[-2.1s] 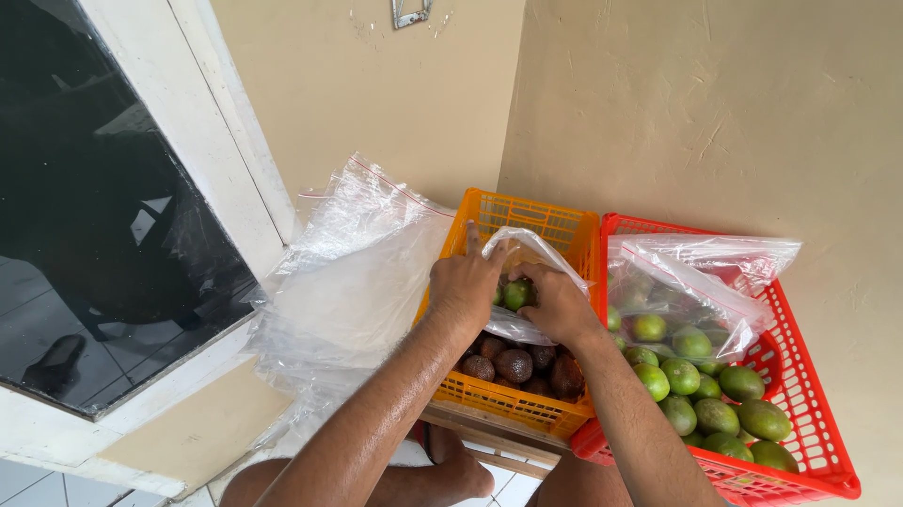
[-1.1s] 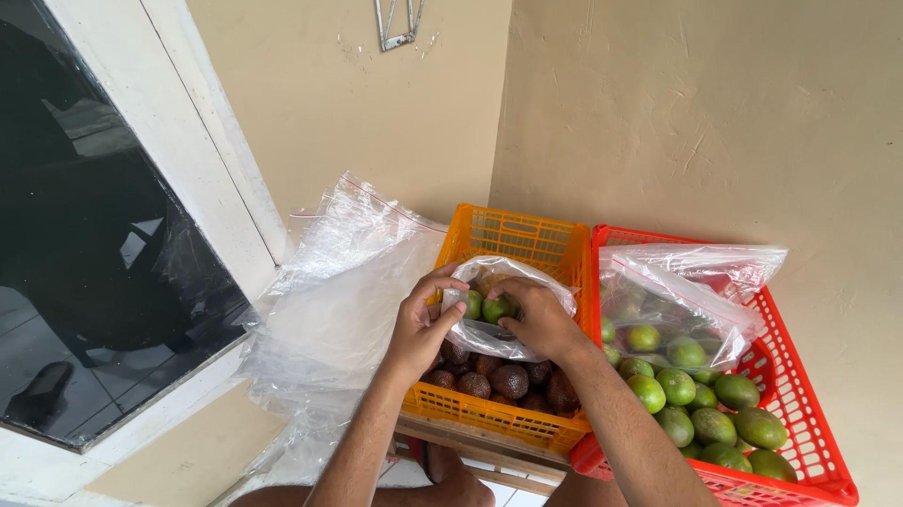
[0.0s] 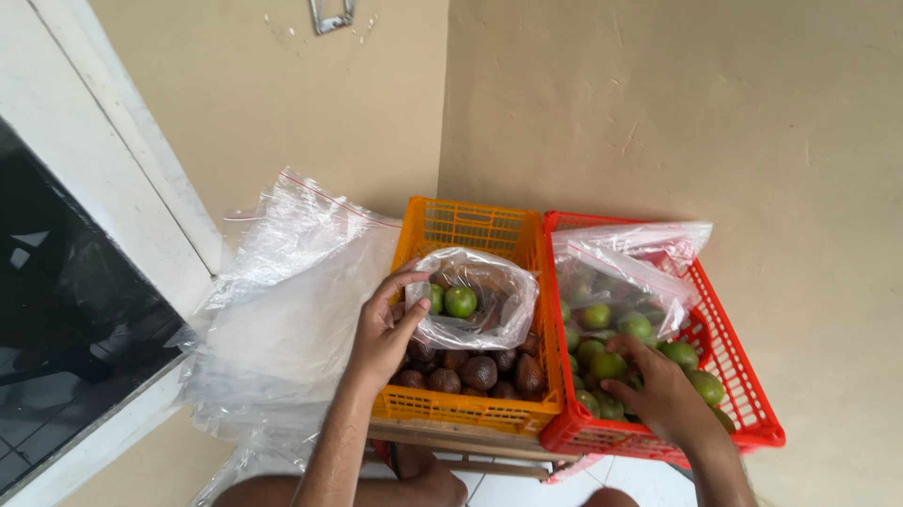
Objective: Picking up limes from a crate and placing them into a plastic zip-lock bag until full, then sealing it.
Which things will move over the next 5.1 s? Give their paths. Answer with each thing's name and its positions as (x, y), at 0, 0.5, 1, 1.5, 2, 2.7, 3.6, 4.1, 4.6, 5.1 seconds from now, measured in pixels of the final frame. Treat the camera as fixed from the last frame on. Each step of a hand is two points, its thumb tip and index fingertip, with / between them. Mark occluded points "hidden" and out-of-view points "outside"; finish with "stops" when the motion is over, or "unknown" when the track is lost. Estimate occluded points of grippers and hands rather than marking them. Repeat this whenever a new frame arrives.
green lime: (607, 368) (597, 319) (479, 291) (485, 284) (492, 297) (494, 302) (495, 307) (511, 314) stops
left hand: (426, 302)/(431, 278) (429, 300)/(432, 275) (422, 299)/(419, 271) (432, 300)/(442, 277) (443, 312)/(444, 267) (452, 323)/(449, 269) (450, 329)/(449, 273) (445, 323)/(443, 268) stops
right hand: (604, 385)/(607, 357) (610, 309)/(589, 284) (472, 312)/(467, 273) (487, 305)/(488, 262) (503, 306)/(497, 276) (509, 308)/(502, 286) (505, 312)/(500, 291) (556, 305)/(544, 296) (644, 366)/(645, 336) (631, 372)/(641, 344)

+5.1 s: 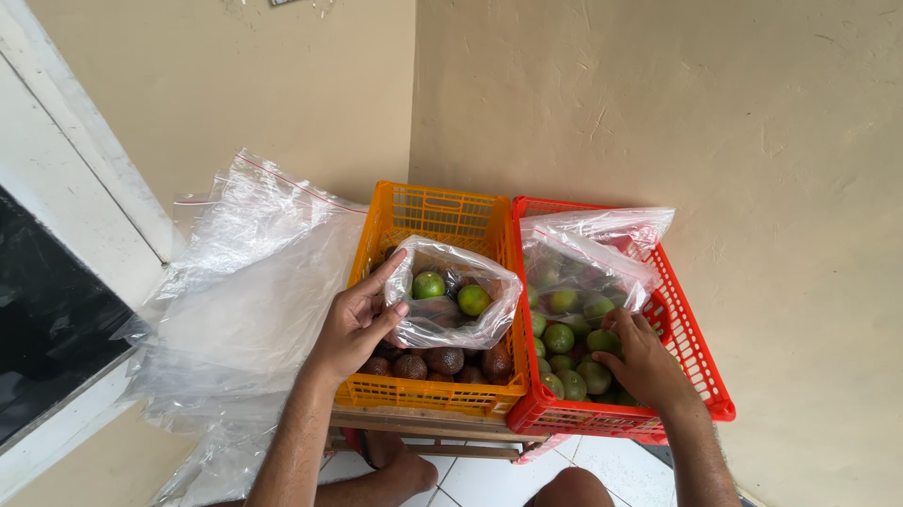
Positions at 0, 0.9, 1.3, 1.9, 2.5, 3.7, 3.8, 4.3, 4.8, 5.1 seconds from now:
yellowish green lime: (602, 342) (454, 291) stops
large green lime: (654, 370) (654, 370) (654, 370) (654, 370) (654, 370) hidden hidden (654, 335) (434, 287) (425, 315)
left hand: (406, 307)/(402, 248) (405, 310)/(402, 255) (408, 309)/(404, 253) (408, 320)/(403, 259) (403, 309)/(395, 247) (405, 308)/(396, 248) (405, 307)/(396, 247) (408, 317)/(403, 252) (413, 326)/(409, 263) (412, 325)/(409, 270)
right hand: (596, 354)/(605, 327) (457, 313)/(447, 275) (457, 309)/(452, 276) (455, 305)/(456, 273) (505, 325)/(496, 302) (657, 369)/(647, 361) (662, 365)/(651, 357) (628, 334)/(675, 308) (435, 305)/(423, 258) (431, 339)/(413, 300)

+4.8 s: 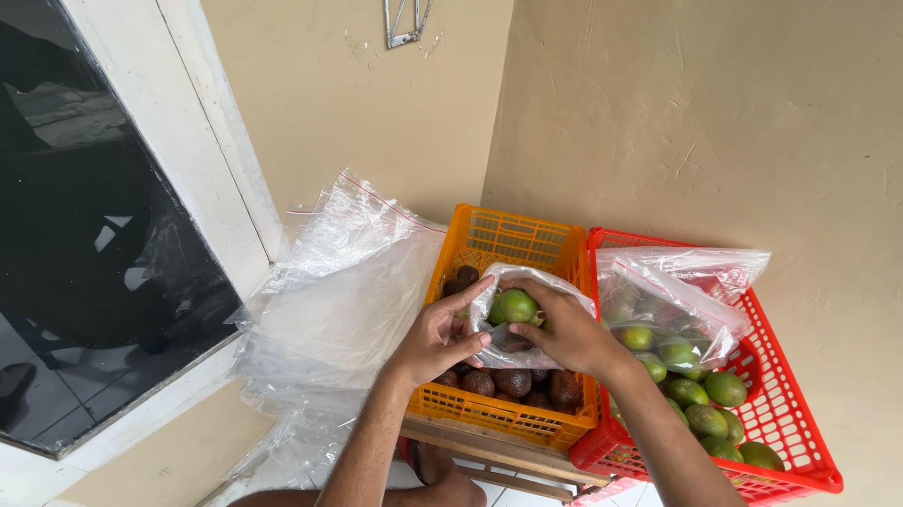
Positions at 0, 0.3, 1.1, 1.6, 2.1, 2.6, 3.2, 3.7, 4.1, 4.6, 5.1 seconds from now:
large green lime: (514, 307) (501, 333) (492, 329) (491, 331) (491, 331) (494, 329) (494, 327) (496, 328) (492, 331) (488, 339) (492, 340)
left hand: (489, 342)/(489, 282) (486, 342)/(487, 289) (489, 335)/(488, 275) (476, 329)/(473, 278) (475, 329)/(471, 279) (473, 324)/(466, 273) (473, 323)/(466, 274) (473, 320)/(467, 273) (454, 294)/(470, 290) (450, 310)/(451, 304) (482, 298)/(479, 294)
right hand: (511, 324)/(502, 279) (504, 357)/(489, 318) (501, 345)/(489, 311) (541, 303)/(530, 285) (574, 327)/(572, 305) (575, 301)/(572, 279) (585, 297)/(604, 268) (589, 306)/(603, 271) (596, 306)/(603, 297) (622, 321)/(611, 299) (624, 298)/(618, 298)

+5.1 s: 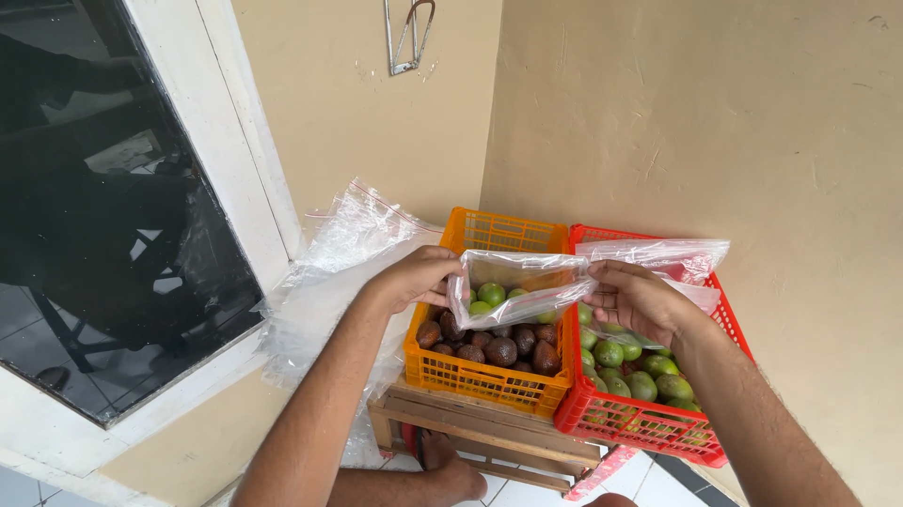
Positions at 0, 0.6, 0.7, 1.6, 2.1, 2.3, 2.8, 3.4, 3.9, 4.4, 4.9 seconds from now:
yellowish green lime: (518, 297) (515, 309) (516, 309) (512, 308) (509, 307) (509, 306) (510, 309) stops
left hand: (469, 274)/(469, 274) (447, 267)/(446, 265) (465, 262)/(446, 253) (449, 271)/(453, 259) (416, 257)/(421, 250) (439, 263)/(437, 272) (408, 256)/(413, 256) (407, 252)/(414, 256) (435, 261)/(434, 258) (420, 251)/(437, 248) (416, 238)/(423, 235)
right hand: (589, 273)/(586, 275) (599, 276)/(597, 261) (587, 277)/(584, 269) (590, 267)/(593, 260) (599, 267)/(615, 270) (599, 272)/(596, 274) (618, 265)/(632, 269) (635, 258)/(626, 248) (614, 270)/(615, 242) (618, 253)/(621, 261) (654, 264)/(646, 261)

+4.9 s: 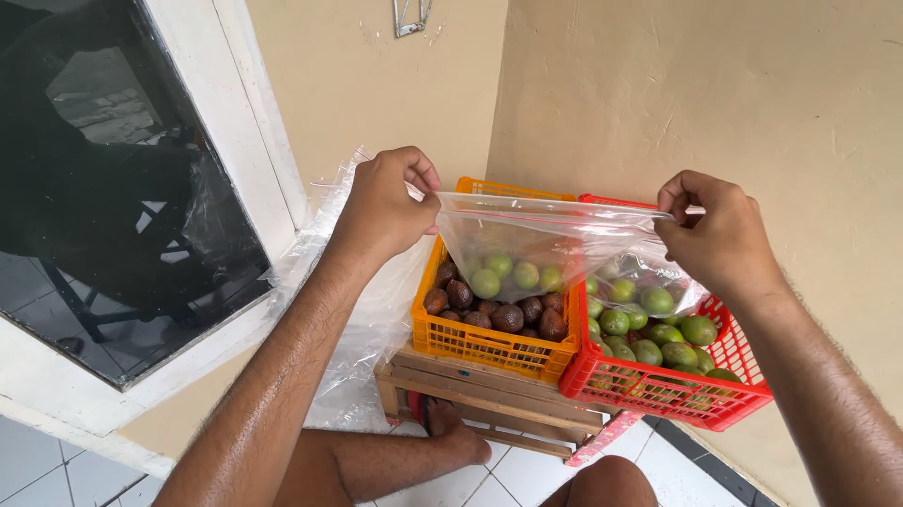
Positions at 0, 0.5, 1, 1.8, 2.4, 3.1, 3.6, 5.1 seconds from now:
left hand: (428, 198)/(436, 194) (432, 204)/(430, 203) (440, 205)/(450, 204) (441, 199)/(463, 205) (431, 206)/(457, 199) (441, 201)/(448, 215) (410, 204)/(433, 226) (413, 198)/(438, 205)
right hand: (671, 225)/(663, 222) (673, 227)/(668, 230) (682, 211)/(679, 220) (684, 226)/(677, 232) (679, 251)/(654, 234) (691, 237)/(689, 237) (665, 252)/(656, 237) (673, 240)/(668, 230)

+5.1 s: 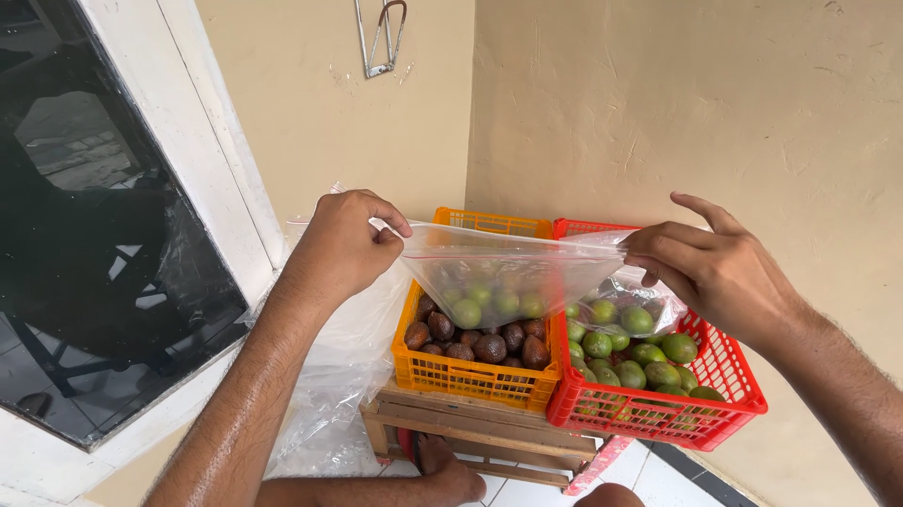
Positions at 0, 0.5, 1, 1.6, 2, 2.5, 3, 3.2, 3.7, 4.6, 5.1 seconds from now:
clear zip-lock bag: (508, 272) (511, 276) (507, 271) (448, 290) (449, 290) (447, 290) (449, 289) (452, 291) (452, 296) (459, 295) (467, 294)
left hand: (384, 234)/(410, 240) (404, 265)/(397, 258) (404, 239)/(406, 209) (428, 265)/(436, 246) (420, 265)/(434, 257) (418, 264)/(428, 259) (431, 268)/(432, 253) (428, 265)/(435, 260) (432, 268)/(438, 262) (419, 267)/(424, 264) (418, 267)/(424, 264)
right hand: (637, 264)/(632, 254) (634, 266)/(643, 252) (636, 232)/(639, 235) (452, 262)/(445, 256) (436, 268)/(437, 256) (435, 262)/(433, 257) (452, 261)/(449, 256) (451, 269)/(448, 255) (452, 267)/(451, 264) (466, 266)/(468, 259) (494, 267)/(491, 260)

